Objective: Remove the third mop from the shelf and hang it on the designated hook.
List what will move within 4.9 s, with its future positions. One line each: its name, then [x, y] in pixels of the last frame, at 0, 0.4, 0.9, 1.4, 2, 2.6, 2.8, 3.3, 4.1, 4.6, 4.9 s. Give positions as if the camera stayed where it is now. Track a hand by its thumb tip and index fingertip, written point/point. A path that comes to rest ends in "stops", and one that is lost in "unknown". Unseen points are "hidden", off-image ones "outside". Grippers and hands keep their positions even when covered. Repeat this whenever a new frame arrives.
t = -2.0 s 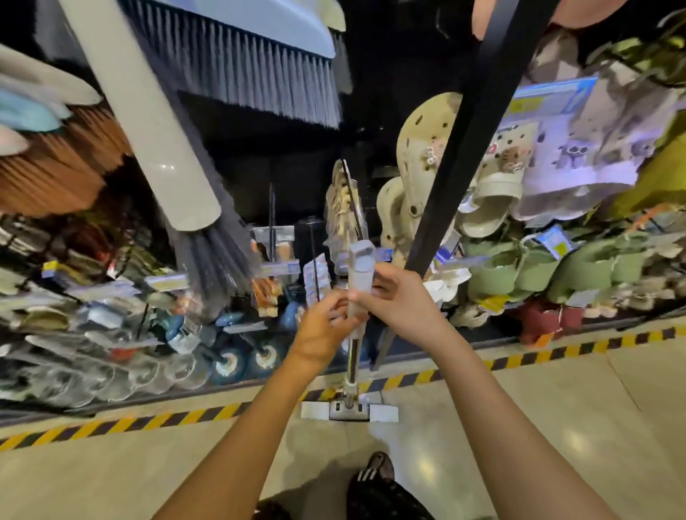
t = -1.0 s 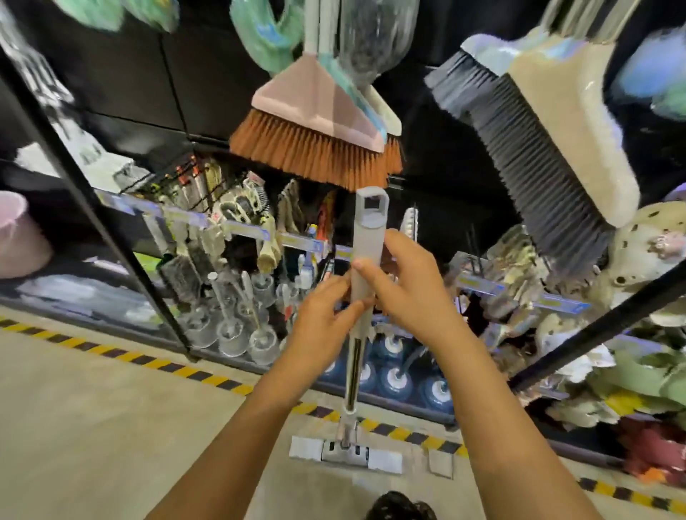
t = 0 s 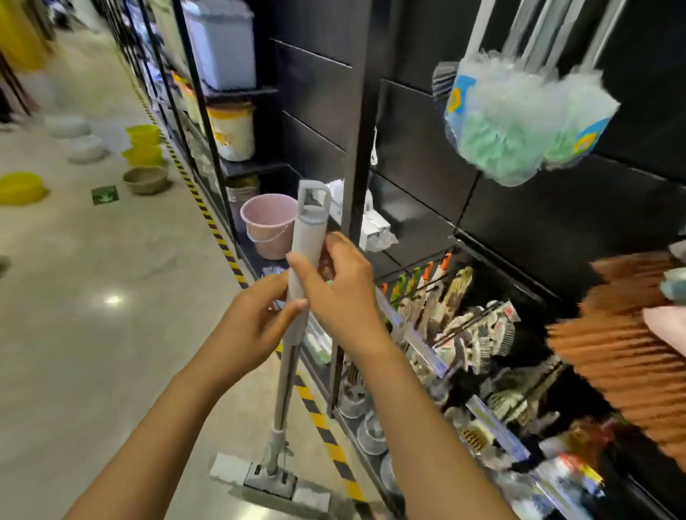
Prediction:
white flat mop with steel pole: [289, 359] [282, 296] [242, 241] [209, 183] [219, 41] outside outside outside outside outside outside
left hand: [306, 295]/[320, 284] [273, 222]/[286, 209] [231, 168]/[233, 161] [204, 107]/[216, 105] outside outside outside outside outside outside outside
right hand: [292, 255]/[301, 256] [255, 185]/[263, 182] [211, 132]/[217, 135] [190, 68]/[199, 73] outside outside outside outside outside outside outside

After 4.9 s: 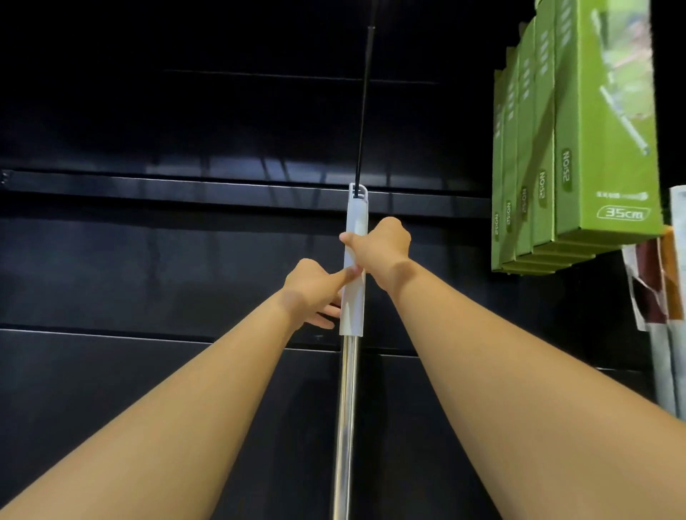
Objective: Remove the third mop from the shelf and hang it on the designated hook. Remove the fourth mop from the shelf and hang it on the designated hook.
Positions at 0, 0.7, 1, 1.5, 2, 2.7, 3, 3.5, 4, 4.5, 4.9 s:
white flat mop with steel pole: [347, 413] outside outside hidden hidden hidden hidden hidden hidden hidden hidden
left hand: [360, 268]/[348, 292] [381, 429]/[329, 334] outside/[401, 395] unknown
right hand: [343, 232]/[365, 236] [561, 518]/[645, 403] unknown

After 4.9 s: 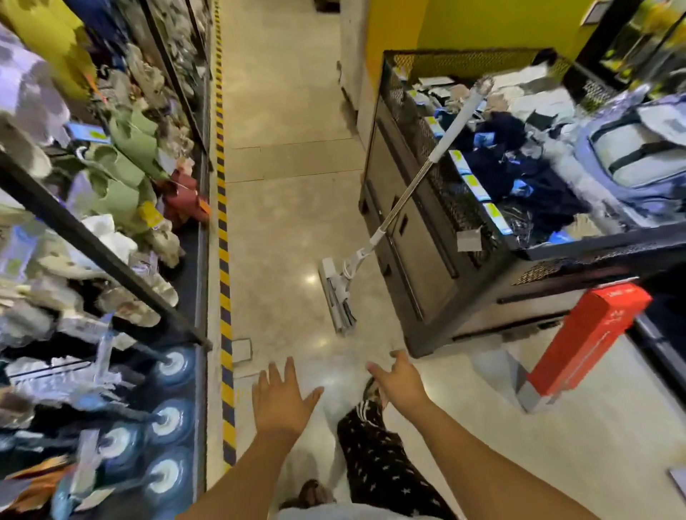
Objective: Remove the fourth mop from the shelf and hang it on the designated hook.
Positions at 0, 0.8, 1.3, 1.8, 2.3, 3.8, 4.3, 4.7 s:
white flat mop with steel pole: [405, 198] [405, 198] [409, 203] [384, 215] [400, 222] outside outside outside
left hand: [321, 380]/[287, 352] [412, 158]/[393, 142] [413, 144]/[414, 138] [402, 156]/[409, 158] [419, 157]/[423, 164] outside unknown
right hand: [365, 363]/[389, 355] [464, 103]/[479, 112] [451, 102]/[461, 112] [414, 116]/[420, 113] [442, 98]/[449, 87] unknown

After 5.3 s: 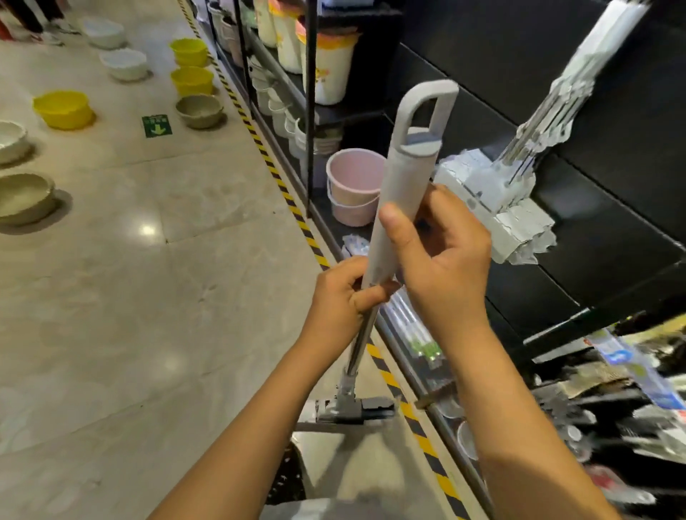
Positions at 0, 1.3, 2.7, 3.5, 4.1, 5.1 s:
white flat mop with steel pole: [362, 338] outside outside outside outside outside
left hand: [391, 280]/[392, 291] outside outside outside outside outside
right hand: [387, 204]/[389, 212] outside outside outside outside outside

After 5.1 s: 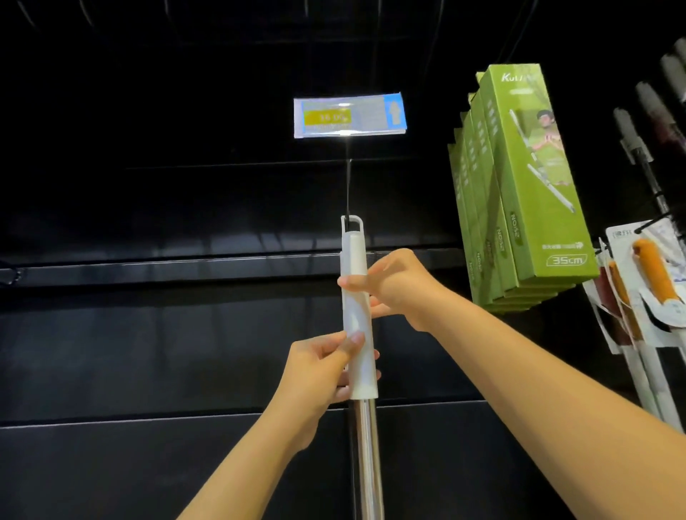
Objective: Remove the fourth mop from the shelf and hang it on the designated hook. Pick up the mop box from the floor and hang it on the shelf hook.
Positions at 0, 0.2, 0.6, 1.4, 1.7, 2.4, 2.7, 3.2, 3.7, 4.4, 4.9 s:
white flat mop with steel pole: [368, 456] [369, 463] [366, 480] [364, 499] outside outside outside outside outside hidden hidden
left hand: [361, 332]/[369, 333] [362, 334]/[370, 337] [360, 338]/[356, 351] [351, 348]/[314, 347] [360, 421]/[311, 387] outside unknown
right hand: [335, 278]/[355, 279] [333, 284]/[357, 282] [335, 293]/[358, 289] [343, 325]/[360, 330] [362, 423]/[391, 416] outside unknown

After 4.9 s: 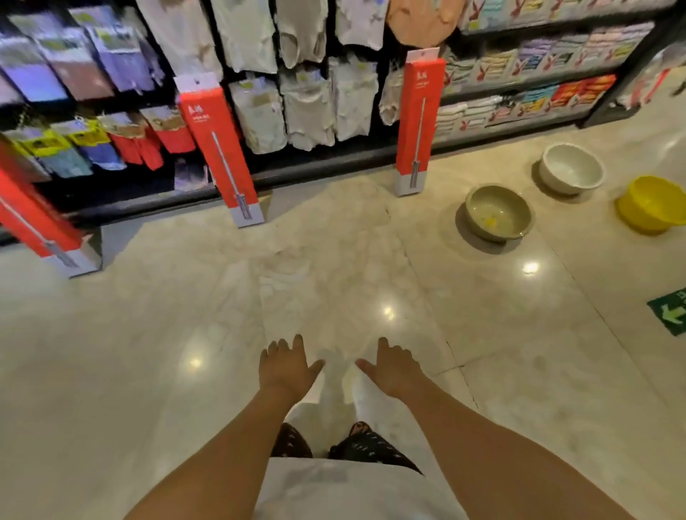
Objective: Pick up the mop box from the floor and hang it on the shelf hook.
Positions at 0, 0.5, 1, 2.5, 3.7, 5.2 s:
tall red mop box: [223, 155] [223, 155] [223, 155] [215, 145] [201, 106] [356, 319]
left hand: [322, 356]/[295, 332] [247, 304]/[227, 300] [172, 209]/[154, 208] [198, 103]/[185, 95] [161, 32]/[150, 10] [322, 246]/[421, 220]
right hand: [357, 358]/[383, 343] [280, 290]/[304, 275] [194, 200]/[223, 197] [196, 85]/[219, 89] [168, 28]/[199, 22] [330, 257]/[400, 331]

